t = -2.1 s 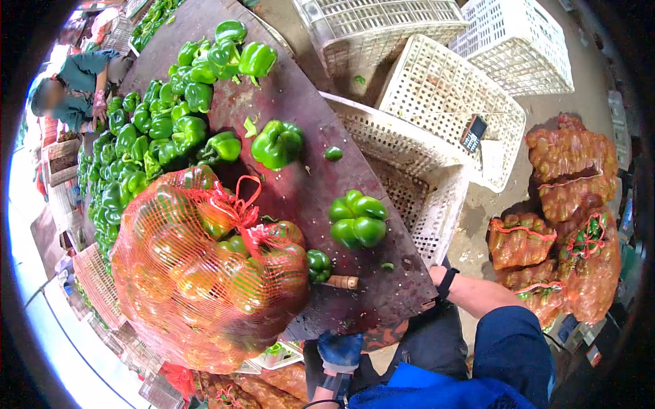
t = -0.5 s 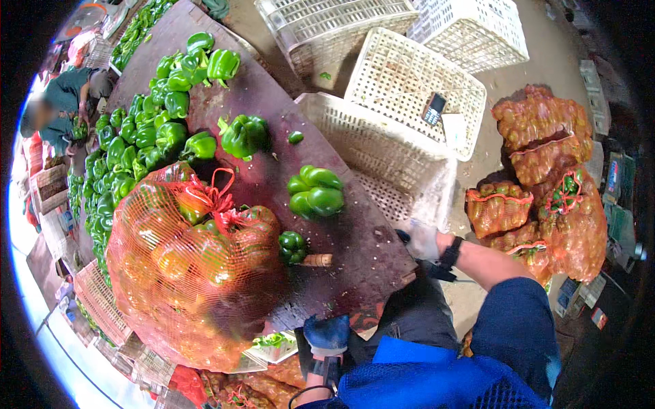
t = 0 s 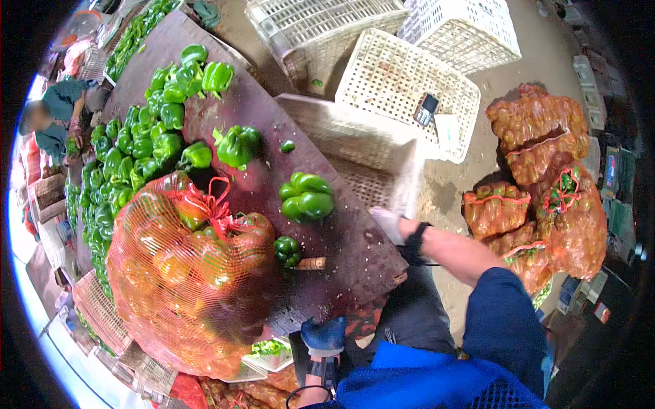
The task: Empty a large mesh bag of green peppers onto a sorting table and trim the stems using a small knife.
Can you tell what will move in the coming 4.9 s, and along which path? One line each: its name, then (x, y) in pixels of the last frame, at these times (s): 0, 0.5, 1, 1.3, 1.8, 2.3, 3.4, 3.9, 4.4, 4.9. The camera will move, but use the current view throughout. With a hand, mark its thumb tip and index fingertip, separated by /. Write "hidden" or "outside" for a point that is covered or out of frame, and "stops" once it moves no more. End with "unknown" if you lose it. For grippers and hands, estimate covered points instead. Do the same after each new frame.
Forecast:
white plastic crate: (360, 158) (338, 148) (338, 144) (329, 141) (335, 145) (339, 145) (288, 111) (300, 116) (277, 108) (277, 108)
left hand: (312, 315)/(320, 298) (311, 319)/(321, 304) (319, 325)/(322, 308) (314, 322)/(322, 306) (316, 321)/(323, 306) (318, 319)/(323, 306) (316, 307)/(324, 300) (322, 293)/(325, 283) (316, 310)/(320, 305) (234, 358)/(218, 357)
right hand: (365, 228)/(354, 225) (333, 229)/(326, 226) (337, 226)/(332, 224) (321, 223)/(316, 222) (335, 227)/(331, 226) (354, 233)/(351, 231) (324, 163)/(328, 169) (337, 153)/(336, 166) (352, 169)/(356, 155) (258, 237)/(254, 209)

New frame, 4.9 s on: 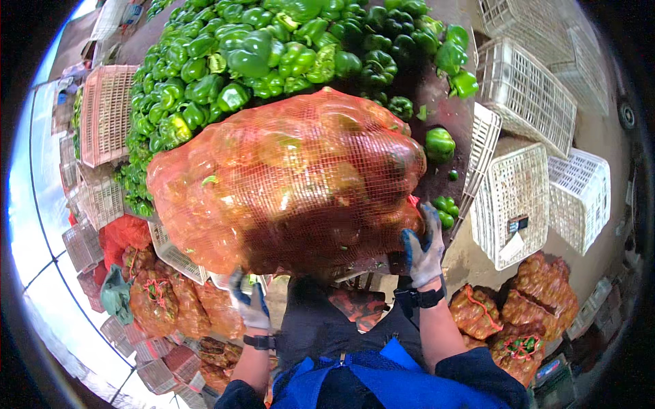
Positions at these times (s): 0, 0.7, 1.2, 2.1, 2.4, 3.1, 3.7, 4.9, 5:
red mesh bag of green peppers: (289, 184) (289, 184) (289, 184) (289, 184) (289, 184) (289, 184) (289, 184) (296, 200) (297, 201)
small knife with wooden handle: hidden hidden (418, 265) (179, 149) (306, 92) (461, 209) (456, 164) hidden hidden
left hand: (256, 284)/(237, 271) (223, 221)/(196, 213) (227, 216)/(201, 209) (260, 217)/(231, 202) (255, 217)/(223, 206) (223, 218)/(198, 211) (220, 217)/(193, 211) unknown
right hand: (415, 228)/(428, 207) (401, 248)/(406, 236) (431, 282)/(434, 268) (175, 154)/(184, 140) (325, 88)/(336, 82) (463, 201)/(458, 198) (451, 182)/(458, 172) (411, 245)/(399, 233) (411, 246)/(400, 234)

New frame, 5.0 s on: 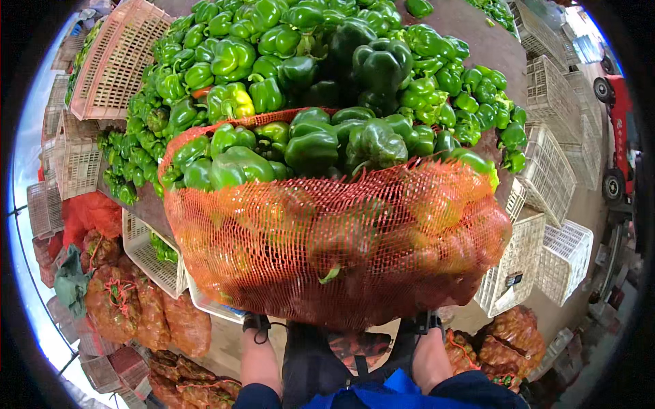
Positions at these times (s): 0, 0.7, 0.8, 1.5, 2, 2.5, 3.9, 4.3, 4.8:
red mesh bag of green peppers: (334, 235) (353, 207) (352, 202) (331, 84) (321, 70) (330, 95) (326, 112) (342, 108) (330, 134)
right hand: (443, 294)/(432, 283) (479, 276)/(470, 260) (495, 269)/(488, 251) (517, 68)/(517, 62) outside (494, 101)/(508, 113) (461, 126)/(459, 125) (469, 139)/(472, 140) (471, 213)/(480, 207)

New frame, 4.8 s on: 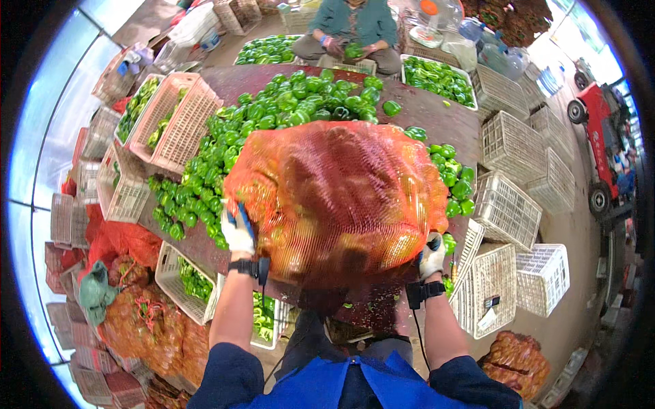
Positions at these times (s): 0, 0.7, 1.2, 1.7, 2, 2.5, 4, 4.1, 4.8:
red mesh bag of green peppers: (336, 202) (340, 202) (332, 208) (332, 210) (328, 208) (327, 206) (329, 216) (325, 214) (357, 205)
left hand: (237, 207)/(236, 199) (246, 219)/(232, 211) (244, 221)/(232, 212) (247, 220)/(233, 212) (247, 222)/(232, 215) (253, 223)/(240, 216) (215, 185)/(225, 190) (215, 180)/(225, 186) (352, 85)/(357, 90)
right hand: (420, 242)/(425, 237) (417, 165)/(422, 159) (429, 192)/(422, 186) (424, 200)/(419, 193) (415, 179)/(413, 171) (415, 141)/(414, 138) (384, 278)/(370, 274) (382, 279)/(368, 275) (374, 268)/(356, 260)

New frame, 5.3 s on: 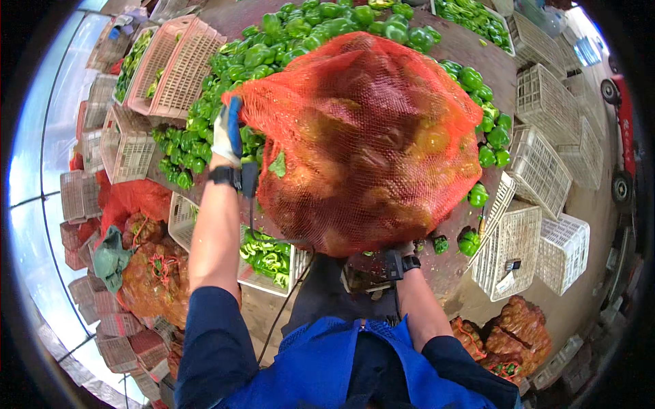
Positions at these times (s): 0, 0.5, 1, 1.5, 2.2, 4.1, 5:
red mesh bag of green peppers: (360, 143) (372, 150) (362, 135) (378, 135) (397, 136) (389, 164) (389, 148)
left hand: (235, 99)/(243, 93) (288, 227)/(301, 218) (275, 193)/(299, 181) (316, 187)/(329, 182) (315, 100)/(289, 102) (329, 187)/(340, 172) (349, 173)/(368, 167)
right hand: (408, 221)/(390, 213) (423, 226)/(403, 217) (458, 176)/(445, 163) (469, 170)/(467, 165) (416, 234)/(412, 229) (451, 161)/(448, 157) (394, 209)/(409, 182)

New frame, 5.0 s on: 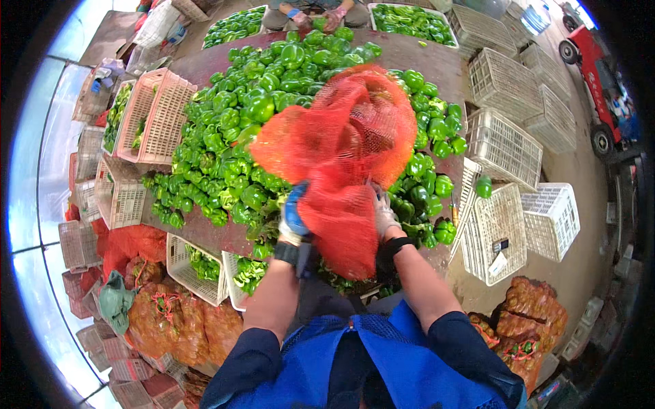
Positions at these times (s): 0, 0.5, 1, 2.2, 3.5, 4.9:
red mesh bag of green peppers: (340, 158) (351, 160) (350, 171) (342, 173) (271, 157) (190, 247)
left hand: (304, 185)/(321, 177) (326, 198)/(343, 186) (301, 192)/(308, 183) (271, 181)/(285, 166) (279, 220)/(275, 193) (196, 269)/(181, 248)
right hand: (359, 212)/(368, 185) (346, 217)/(349, 196) (409, 178)/(401, 152) (405, 145)/(400, 136) (366, 228)/(371, 203) (379, 228)/(371, 200)

